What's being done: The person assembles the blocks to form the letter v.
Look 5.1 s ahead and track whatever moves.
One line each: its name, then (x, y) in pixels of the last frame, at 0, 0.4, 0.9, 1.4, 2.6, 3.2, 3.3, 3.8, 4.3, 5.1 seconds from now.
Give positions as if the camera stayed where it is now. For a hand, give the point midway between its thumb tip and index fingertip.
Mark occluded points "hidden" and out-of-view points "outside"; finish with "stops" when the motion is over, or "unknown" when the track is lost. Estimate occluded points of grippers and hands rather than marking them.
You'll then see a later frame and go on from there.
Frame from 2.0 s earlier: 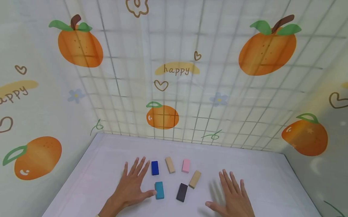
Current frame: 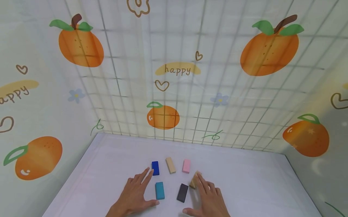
right hand: (198, 187) (197, 189) (195, 189) (193, 190) (192, 189) (191, 189) (191, 188) (190, 188) (189, 187) (194, 191)

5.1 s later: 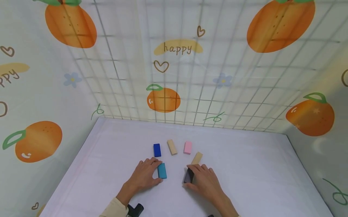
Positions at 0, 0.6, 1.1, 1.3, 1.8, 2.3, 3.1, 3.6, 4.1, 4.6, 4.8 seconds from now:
teal block: (162, 171) (162, 171) (162, 171) (162, 171) (162, 171) (162, 171) (162, 171) (162, 171) (165, 174) (172, 180) (175, 182)
dark gray block: (189, 176) (195, 181) (200, 185) (201, 187) stops
left hand: (174, 168) (174, 168) (175, 168) (175, 168) (174, 168) (175, 168) (175, 168) (175, 169) (177, 171) (184, 177) (187, 180)
right hand: (196, 173) (203, 177) (207, 182) (208, 184) (210, 185) (211, 185) stops

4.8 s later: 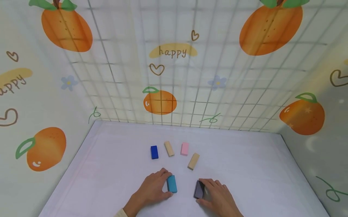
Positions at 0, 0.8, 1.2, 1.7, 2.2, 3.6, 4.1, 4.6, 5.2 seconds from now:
teal block: (172, 184) (183, 190) (185, 191) (186, 192) (188, 193) stops
left hand: (184, 181) (194, 187) (196, 188) (200, 188) (202, 190) (203, 189) stops

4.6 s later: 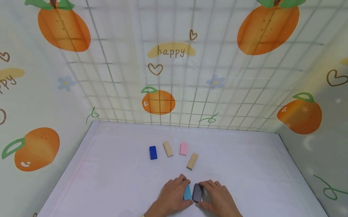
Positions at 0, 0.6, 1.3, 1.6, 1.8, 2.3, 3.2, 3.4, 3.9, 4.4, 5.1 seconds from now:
left hand: (202, 188) (204, 187) (208, 191) stops
right hand: (208, 191) (208, 189) (214, 174) (214, 168) (212, 164) (208, 162) (206, 159) stops

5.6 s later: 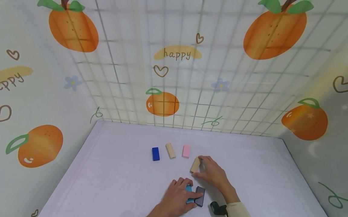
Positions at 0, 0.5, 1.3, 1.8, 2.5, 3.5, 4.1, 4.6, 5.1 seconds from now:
natural wooden block: (196, 165) (197, 166) (199, 168) (201, 170) (202, 173) hidden (204, 176) stops
right hand: (206, 163) (207, 164) (210, 166) (210, 168) (212, 171) unknown

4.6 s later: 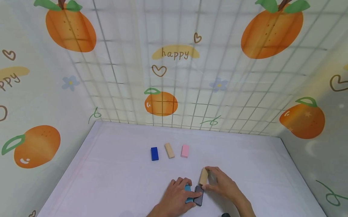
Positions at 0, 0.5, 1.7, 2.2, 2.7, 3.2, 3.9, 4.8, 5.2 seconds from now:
right hand: (212, 174) (212, 175) (212, 175) (212, 172) (215, 167) (215, 165) (213, 160) (210, 157) (207, 156)

